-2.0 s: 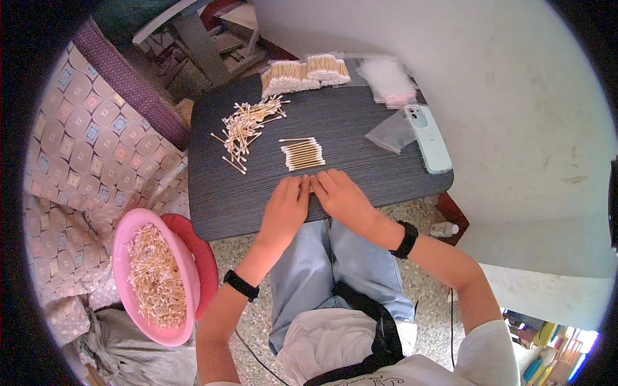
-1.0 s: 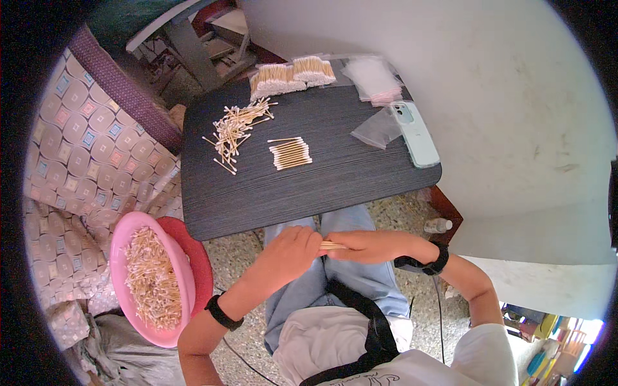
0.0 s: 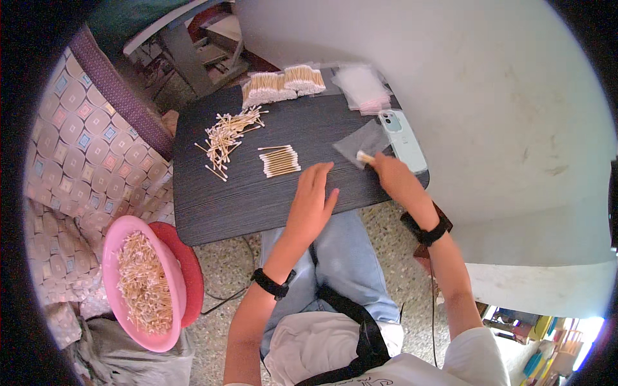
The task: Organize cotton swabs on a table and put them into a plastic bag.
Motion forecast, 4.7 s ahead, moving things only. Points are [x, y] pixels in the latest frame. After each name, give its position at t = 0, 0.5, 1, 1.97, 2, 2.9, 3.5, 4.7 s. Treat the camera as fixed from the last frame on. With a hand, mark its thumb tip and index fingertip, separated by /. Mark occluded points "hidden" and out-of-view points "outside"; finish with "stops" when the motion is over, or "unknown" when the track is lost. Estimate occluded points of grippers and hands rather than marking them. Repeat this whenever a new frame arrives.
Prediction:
small bundle of cotton swabs: [370, 159] [376, 184] [358, 194] hidden hidden [334, 214] [323, 224] [321, 218]
clear plastic zip bag: [360, 143] [347, 166] [332, 163] [345, 206] [346, 207] [341, 204] [332, 205] [325, 202]
left hand: [336, 191]/[332, 166] [338, 189]/[338, 183] [348, 196]/[352, 186] [339, 207]/[339, 198] [340, 207]/[342, 198] [334, 202]/[331, 195] [329, 202]/[324, 187] [299, 202]/[303, 198]
right hand: [372, 162]/[379, 163] [376, 194]/[383, 196] [361, 196]/[359, 200] [350, 211]/[352, 201] [349, 212]/[351, 201] [353, 209]/[345, 211] [349, 209]/[338, 203] [343, 206]/[335, 203]

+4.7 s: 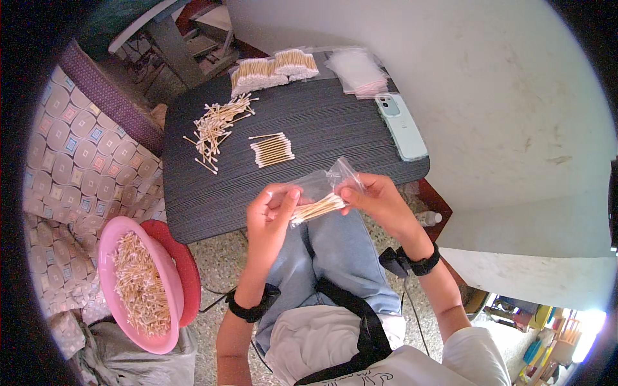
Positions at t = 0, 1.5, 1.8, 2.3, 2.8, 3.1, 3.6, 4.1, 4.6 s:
small bundle of cotton swabs: [318, 208] [316, 214] [349, 156] [376, 127] stops
clear plastic zip bag: [322, 191] [321, 198] [358, 151] [385, 125] stops
aligned bunch of cotton swabs: [272, 150] [272, 150] [272, 150] [272, 150] [272, 147] [274, 150] [270, 158] [274, 175] [291, 211]
left hand: [294, 193]/[298, 188] [300, 190]/[302, 185] [267, 179]/[277, 176] [264, 170]/[245, 144] [272, 160]/[261, 137] [269, 162]/[266, 142] [265, 171]/[267, 152] [266, 174]/[264, 168] [276, 216]/[276, 210]
right hand: [341, 195]/[332, 192] [335, 191]/[332, 189] [372, 149]/[371, 146] [375, 138]/[387, 112] [282, 161]/[281, 130] [288, 158]/[278, 137] [284, 164]/[276, 151] [280, 173]/[279, 165] [289, 223]/[294, 213]

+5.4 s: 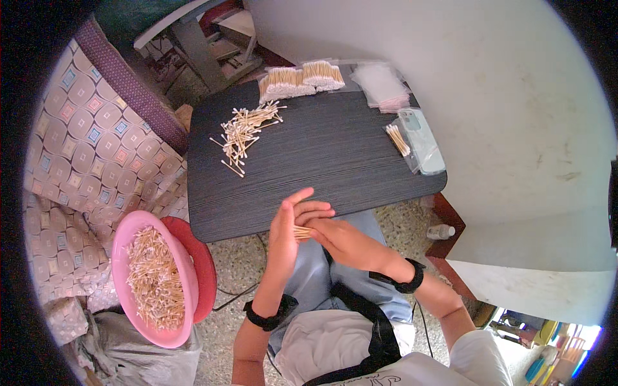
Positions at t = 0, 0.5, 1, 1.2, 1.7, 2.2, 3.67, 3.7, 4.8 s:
small bundle of cotton swabs: [398, 140] [398, 140] [398, 140] [398, 140] [398, 140] [367, 159] [316, 182] stops
clear plastic zip bag: [409, 143] [409, 143] [409, 143] [409, 143] [409, 143] [374, 154] [331, 179] stops
aligned bunch of cotton swabs: [304, 233] [313, 238] [316, 232] [313, 233] [381, 174] [385, 166] [351, 204] [353, 203] [346, 198]
left hand: [281, 200]/[313, 192] [301, 217]/[303, 225] [307, 214]/[311, 226] [304, 206]/[310, 219] [305, 204]/[314, 205] [321, 207]/[323, 202] [335, 193]/[337, 181] [334, 193]/[337, 181] [325, 191]/[326, 188]
right hand: [312, 235]/[305, 233] [318, 237]/[313, 232] [316, 227]/[314, 215] [314, 241]/[317, 230] [385, 188]/[384, 184] [389, 171]/[391, 172] [356, 213]/[362, 212] [356, 212]/[363, 211] [351, 201]/[358, 205]

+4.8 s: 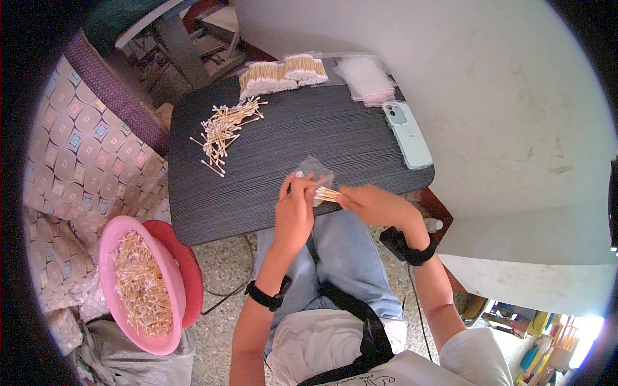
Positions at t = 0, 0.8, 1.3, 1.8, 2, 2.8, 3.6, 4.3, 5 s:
aligned bunch of cotton swabs: [331, 195] [317, 186] [322, 193] hidden hidden hidden hidden hidden hidden
left hand: [310, 188]/[310, 185] [325, 198]/[328, 176] [326, 201]/[326, 189] [327, 201]/[323, 175] [330, 200]/[324, 171] [327, 195]/[318, 170] [311, 178]/[306, 169] [300, 164]/[295, 155] [280, 155]/[288, 155]
right hand: [336, 198]/[344, 202] [328, 199]/[327, 200] [335, 208]/[338, 196] [329, 196]/[332, 186] [334, 189]/[337, 177] [339, 192]/[344, 182] [319, 174]/[327, 173] [320, 171]/[322, 163] [310, 180]/[307, 171]

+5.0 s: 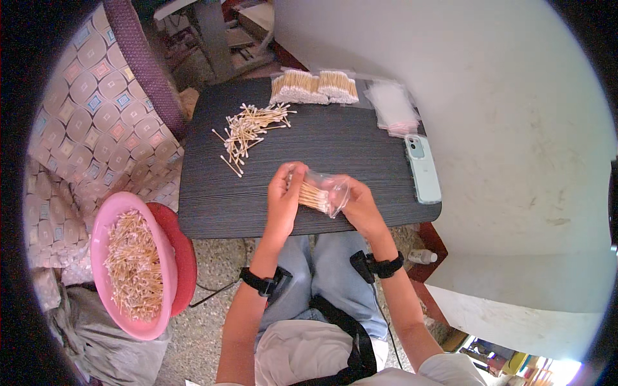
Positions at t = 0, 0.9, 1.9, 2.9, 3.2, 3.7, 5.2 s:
clear plastic zip bag: [321, 193] [370, 169] [381, 165] stops
loose handful of cotton swabs: hidden [272, 115] [262, 121] [285, 152] [293, 180] [308, 193] [299, 180]
left hand: [300, 167]/[307, 168] [295, 171]/[297, 161] [247, 165]/[246, 140] [254, 149]/[248, 126] [277, 163]/[266, 136] [314, 211]/[301, 168] [291, 189]/[288, 163]
right hand: [325, 197]/[323, 187] [374, 168]/[382, 155] [271, 142]/[264, 103] [300, 157]/[299, 150] [305, 187]/[304, 169] [322, 209]/[320, 176] [310, 182]/[306, 158]

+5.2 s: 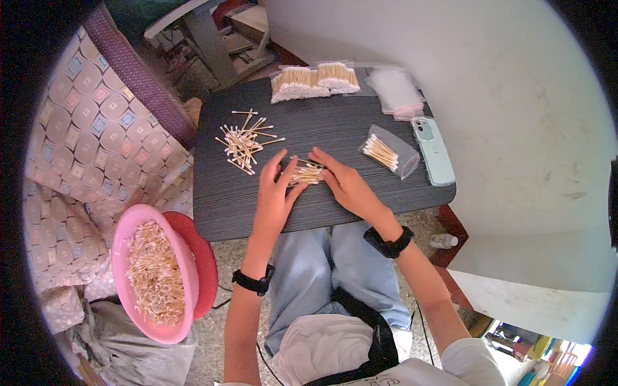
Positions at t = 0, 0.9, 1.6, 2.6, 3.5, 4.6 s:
left hand: [303, 184]/[296, 159] [308, 167]/[300, 145] [309, 171]/[310, 157] [303, 172]/[306, 156] [295, 166]/[294, 160] [290, 167]/[297, 163]
right hand: [321, 175]/[313, 152] [313, 167]/[310, 146] [328, 164]/[323, 158] [319, 164]/[314, 151] [321, 167]/[317, 161] [329, 163]/[321, 157]

